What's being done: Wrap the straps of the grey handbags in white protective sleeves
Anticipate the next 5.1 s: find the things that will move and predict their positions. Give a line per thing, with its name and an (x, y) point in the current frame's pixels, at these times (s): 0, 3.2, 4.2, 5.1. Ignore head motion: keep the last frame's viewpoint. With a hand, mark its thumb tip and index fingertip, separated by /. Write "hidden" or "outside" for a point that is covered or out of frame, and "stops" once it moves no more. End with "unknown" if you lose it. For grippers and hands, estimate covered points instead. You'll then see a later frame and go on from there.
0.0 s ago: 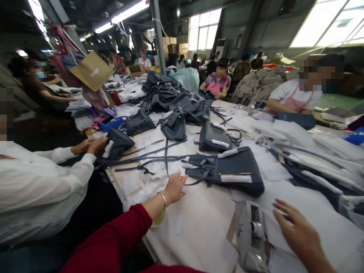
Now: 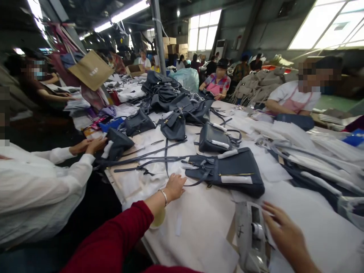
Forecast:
grey handbag with long straps: (229, 171) (211, 194) (199, 231) (191, 243)
left hand: (184, 190)/(186, 178) outside outside unknown
right hand: (266, 214)/(263, 208) (220, 195)/(222, 193) outside unknown

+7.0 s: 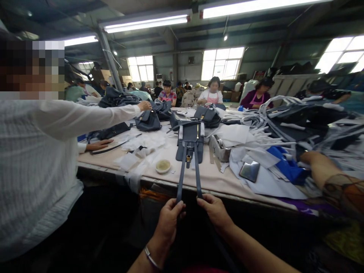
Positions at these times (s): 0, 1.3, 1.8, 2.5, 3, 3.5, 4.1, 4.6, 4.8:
grey handbag with long straps: (191, 143) (183, 146) (181, 146) (182, 144) (182, 149) (182, 148) (180, 147) stops
white translucent protective sleeve: hidden hidden hidden (134, 203) (164, 211) (167, 234) (163, 250) (161, 241) (162, 242)
left hand: (183, 202)/(182, 203) (189, 253)/(195, 259) (170, 231)/(170, 236) (135, 209)/(134, 215) (162, 202)/(160, 202) unknown
right hand: (197, 200)/(196, 200) (187, 216)/(180, 213) (189, 214)/(185, 210) (185, 215)/(181, 215) (176, 230)/(170, 232) (184, 236)/(177, 239) (181, 229)/(176, 231) stops

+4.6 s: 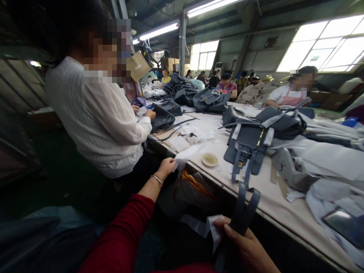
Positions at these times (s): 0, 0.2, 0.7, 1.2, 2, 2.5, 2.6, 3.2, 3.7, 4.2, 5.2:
grey handbag with long straps: (248, 146) (249, 145) (249, 148) (248, 147) (249, 146) (248, 146) (248, 146) (248, 147) (250, 147) (251, 147) (260, 148)
white translucent protective sleeve: (205, 226) (205, 227) (207, 228) (207, 227) (208, 224) (207, 222) (207, 222) (207, 223) (207, 224) (208, 225) (216, 230)
white translucent protective sleeve: (187, 155) (186, 154) (188, 159) (189, 157) (191, 155) (190, 156) (190, 155) (191, 154) (185, 154) (185, 157) (173, 180)
left hand: (178, 162)/(177, 164) (179, 161)/(176, 162) (184, 167)/(180, 167) (183, 160)/(180, 168) (188, 163)/(187, 167) (186, 159)/(185, 162) (187, 160)/(186, 160) (187, 159)/(187, 159) (179, 149)/(181, 154) (181, 149)/(184, 148) (182, 224)/(174, 223)
right hand: (226, 226)/(217, 223) (228, 226)/(218, 224) (229, 229)/(219, 226) (228, 227)/(218, 225) (229, 224)/(219, 224) (229, 224)/(220, 223) (229, 224)/(220, 223) (229, 223)/(220, 222) (229, 224)/(220, 222) (231, 227)/(222, 225) (239, 229)/(228, 226)

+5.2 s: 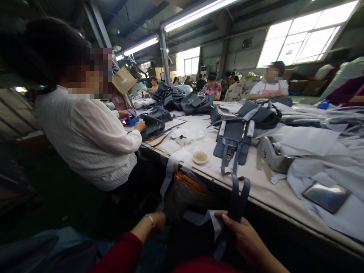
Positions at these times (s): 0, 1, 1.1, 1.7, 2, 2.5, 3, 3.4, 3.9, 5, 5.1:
white translucent protective sleeve: (205, 219) (220, 219) (218, 211) (206, 225) (207, 212) (213, 210) (216, 213) (218, 207) (212, 214) (214, 211) (212, 207)
white translucent protective sleeve: (167, 182) (217, 219) (215, 210) (202, 228) (204, 215) (210, 213) (214, 214) (215, 210) (210, 217) (212, 213) (210, 210)
left hand: (178, 221)/(171, 222) (220, 216)/(228, 212) (221, 210)/(223, 209) (217, 199)/(216, 205) (212, 190)/(216, 196) (209, 176)/(211, 178) (209, 161)/(204, 156) (190, 162)/(188, 170) (201, 180)/(200, 192) (218, 190)/(220, 194) (215, 189)/(217, 191)
right hand: (224, 213)/(217, 214) (226, 208)/(221, 207) (226, 208)/(220, 206) (221, 205)/(222, 209) (222, 203)/(224, 209) (228, 200)/(230, 209) (230, 199)/(231, 208) (233, 195)/(232, 199) (226, 198)/(226, 202) (229, 198)/(226, 203) (239, 193)/(229, 197)

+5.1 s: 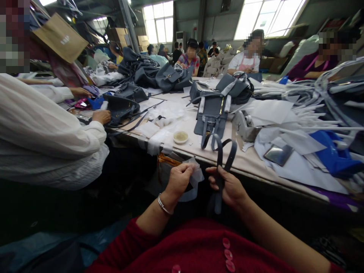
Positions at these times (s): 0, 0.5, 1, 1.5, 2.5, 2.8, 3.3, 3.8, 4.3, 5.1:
white translucent protective sleeve: (193, 183) (190, 180) (193, 180) (195, 181) (194, 180) (196, 179) (203, 177) (206, 176) (201, 182) (189, 193)
white translucent protective sleeve: (192, 186) (189, 183) (191, 183) (193, 183) (192, 183) (195, 182) (202, 179) (205, 178) (196, 186) (205, 175)
left hand: (195, 166)/(197, 167) (195, 171)/(197, 172) (197, 173)/(200, 174) (198, 174)/(201, 175) (198, 170)/(201, 173) (202, 174)/(205, 176) (207, 175)/(209, 181) (208, 174)/(209, 180) (204, 166)/(208, 172) (196, 160)/(195, 165)
right hand: (217, 166)/(209, 170) (231, 151)/(231, 156) (228, 150)/(230, 158) (226, 150)/(228, 157) (216, 158)/(219, 167) (206, 168)/(206, 172) (213, 158)/(219, 169) (218, 153)/(221, 161) (216, 163)/(212, 168) (218, 166)/(219, 169)

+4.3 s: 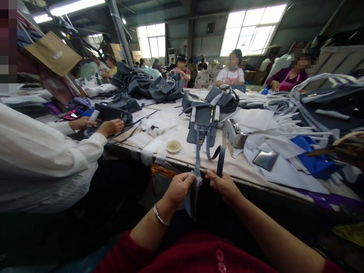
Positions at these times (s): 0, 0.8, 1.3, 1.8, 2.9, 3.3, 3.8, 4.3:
white translucent protective sleeve: (194, 192) (183, 205) (185, 199) (184, 201) (183, 205) (183, 209) (183, 207) hidden
white translucent protective sleeve: (189, 197) (198, 185) (202, 179) (198, 182) (197, 187) (195, 195) (195, 193) (195, 191)
left hand: (196, 175)/(200, 182) (188, 170)/(188, 175) (200, 181)/(199, 168) (198, 179)/(198, 183) (201, 185)/(198, 191) (203, 184)/(203, 189) (200, 179)/(201, 185) unknown
right hand: (207, 171)/(205, 176) (209, 174)/(211, 178) (208, 176)/(209, 180) (222, 166)/(210, 174) (237, 147)/(224, 151) (203, 178)/(196, 173) (202, 173)/(195, 169) (198, 183)/(193, 184)

